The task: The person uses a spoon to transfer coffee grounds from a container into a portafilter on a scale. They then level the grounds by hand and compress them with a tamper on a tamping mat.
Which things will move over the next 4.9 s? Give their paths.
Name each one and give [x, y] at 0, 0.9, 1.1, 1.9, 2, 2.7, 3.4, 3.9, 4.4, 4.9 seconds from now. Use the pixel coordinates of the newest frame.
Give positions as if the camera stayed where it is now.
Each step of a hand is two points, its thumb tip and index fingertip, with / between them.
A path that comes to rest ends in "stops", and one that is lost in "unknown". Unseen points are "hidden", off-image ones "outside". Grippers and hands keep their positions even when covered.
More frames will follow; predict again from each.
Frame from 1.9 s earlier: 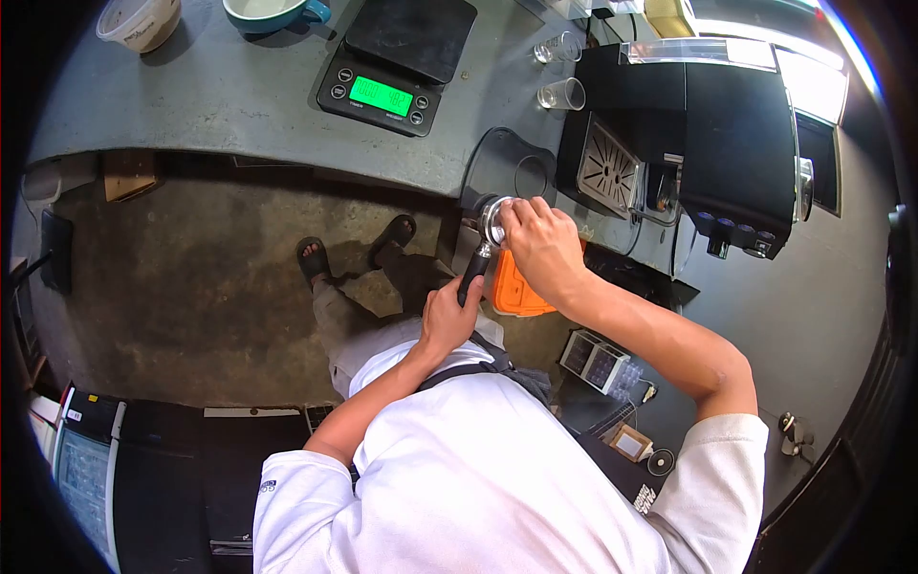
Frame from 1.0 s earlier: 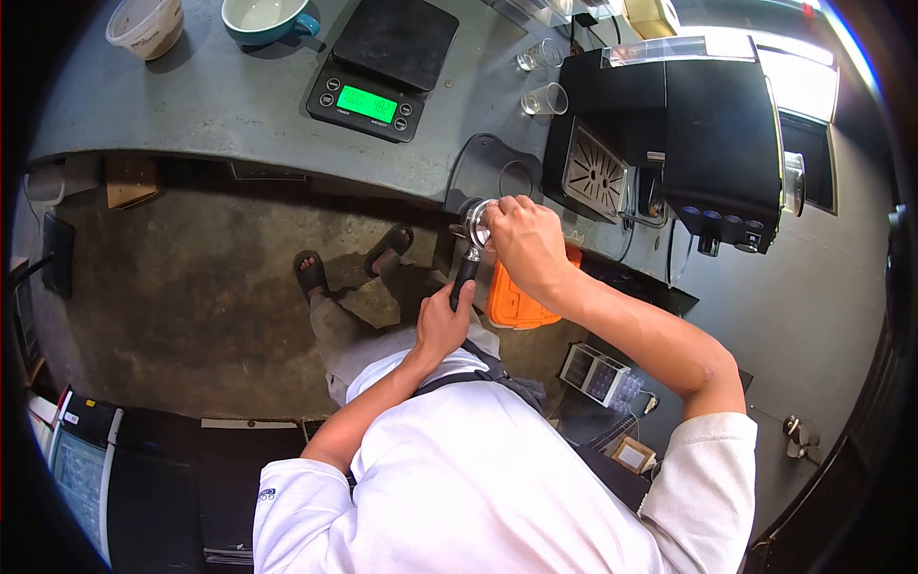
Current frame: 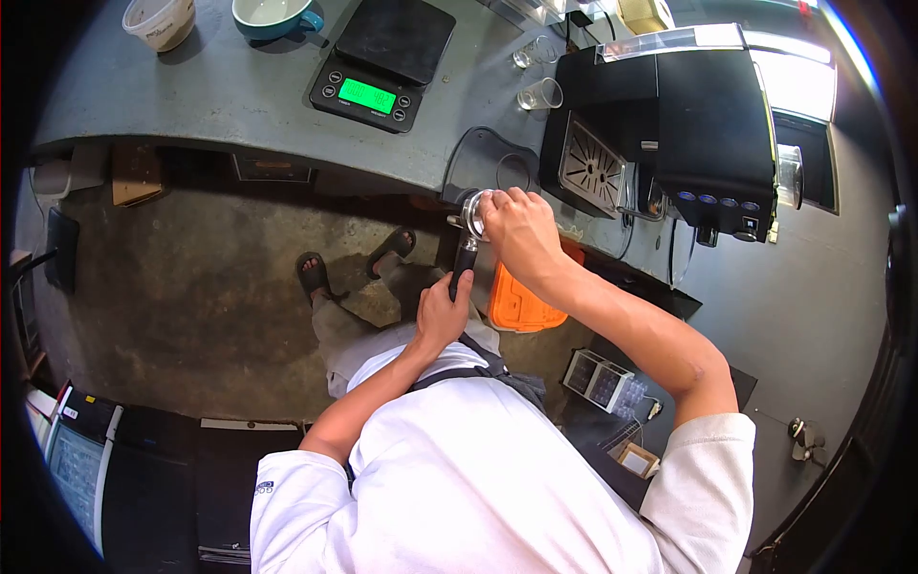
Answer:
steel tamper with black knob: [485, 212] [480, 217] [486, 218] [510, 224] [509, 225] [532, 218] [518, 231] [488, 212] hidden hidden
right hand: [490, 218]/[492, 203] [485, 215]/[488, 217] [478, 211]/[480, 212] [516, 246]/[529, 212] [512, 245]/[525, 213] [541, 236]/[554, 197] [528, 245]/[532, 205] [499, 214]/[494, 202] [480, 201]/[479, 206] [476, 205]/[477, 208]

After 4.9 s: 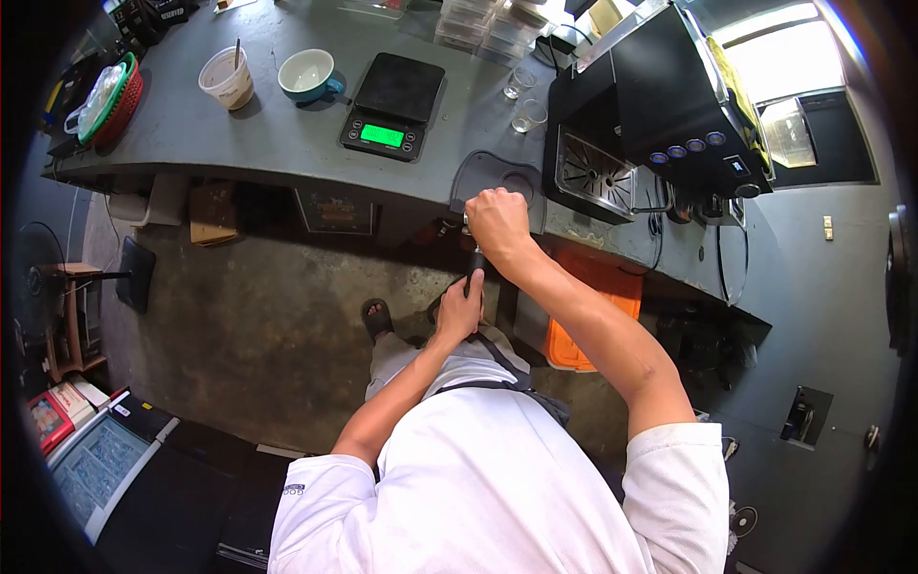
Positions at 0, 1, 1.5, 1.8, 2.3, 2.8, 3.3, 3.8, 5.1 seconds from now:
right hand: [476, 211]/[480, 215] [471, 214]/[478, 216] [475, 216]/[481, 217] [484, 226]/[489, 219] [485, 229]/[488, 218] [488, 227]/[487, 212] [489, 226]/[486, 210] [492, 227]/[483, 205] [488, 214]/[488, 208]

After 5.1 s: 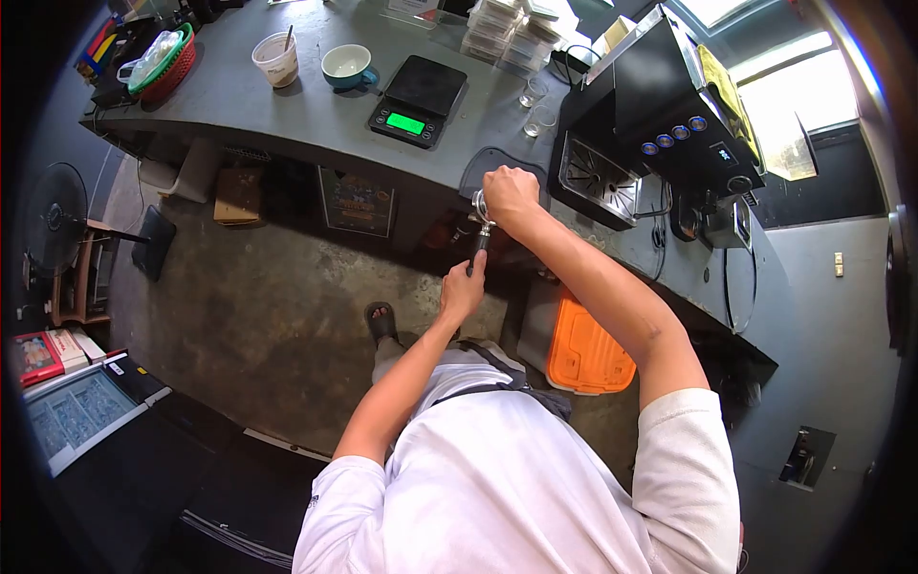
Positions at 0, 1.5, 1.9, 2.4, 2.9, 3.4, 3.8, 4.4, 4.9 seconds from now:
right hand: [493, 199]/[494, 195] [493, 204]/[497, 191] [512, 211]/[498, 183] [499, 208]/[508, 185] [491, 193]/[495, 193] stops

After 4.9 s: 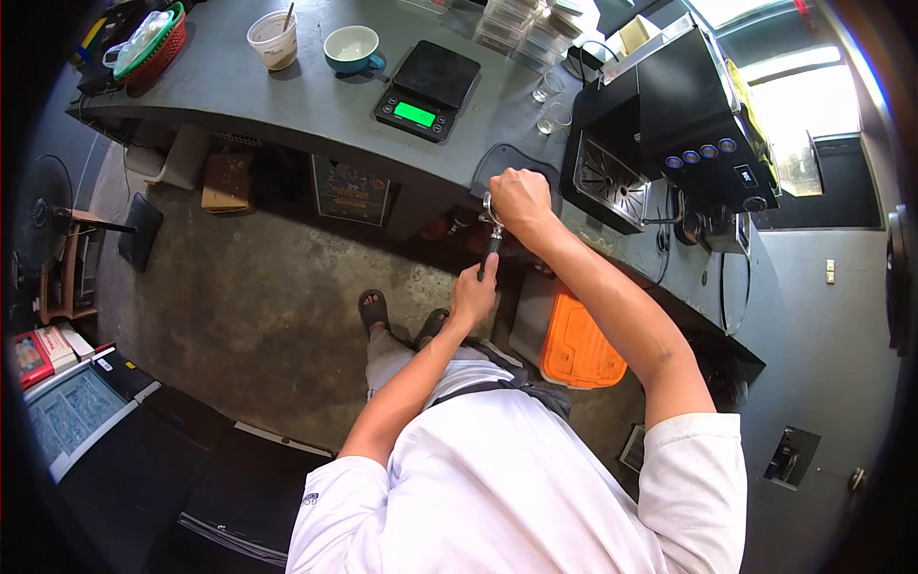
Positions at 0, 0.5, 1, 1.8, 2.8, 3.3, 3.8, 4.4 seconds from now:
steel tamper with black knob: [496, 202] [500, 201] [498, 205] [513, 202] [533, 183] [529, 199] [514, 199] [522, 200]
right hand: [502, 196]/[504, 197] [504, 197]/[506, 195] [503, 192]/[504, 196] [525, 204]/[520, 190] [544, 185]/[551, 167] [539, 203]/[539, 179] [514, 203]/[523, 185] [533, 194]/[541, 175]

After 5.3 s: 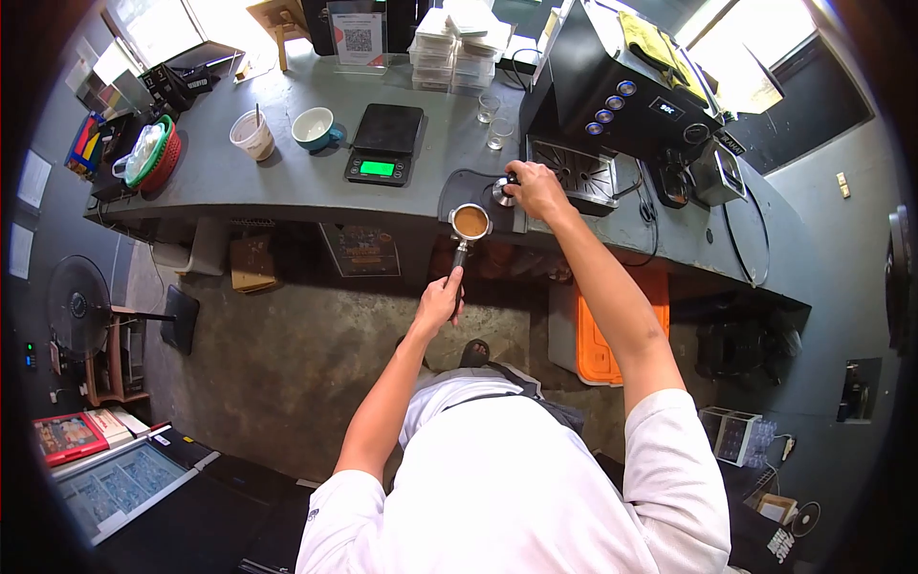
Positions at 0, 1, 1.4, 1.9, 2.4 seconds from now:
steel portafilter with black handle: [465, 244] [492, 280] [549, 287] [631, 326] [588, 311]
left hand: [458, 266]/[461, 295] [483, 309]/[466, 309] [545, 343]/[534, 338] [619, 408]/[600, 366] [592, 375]/[572, 345]
right hand: [504, 188]/[507, 171] [547, 253]/[507, 240] [608, 269]/[566, 246] [698, 317]/[650, 269] [654, 295]/[614, 269]

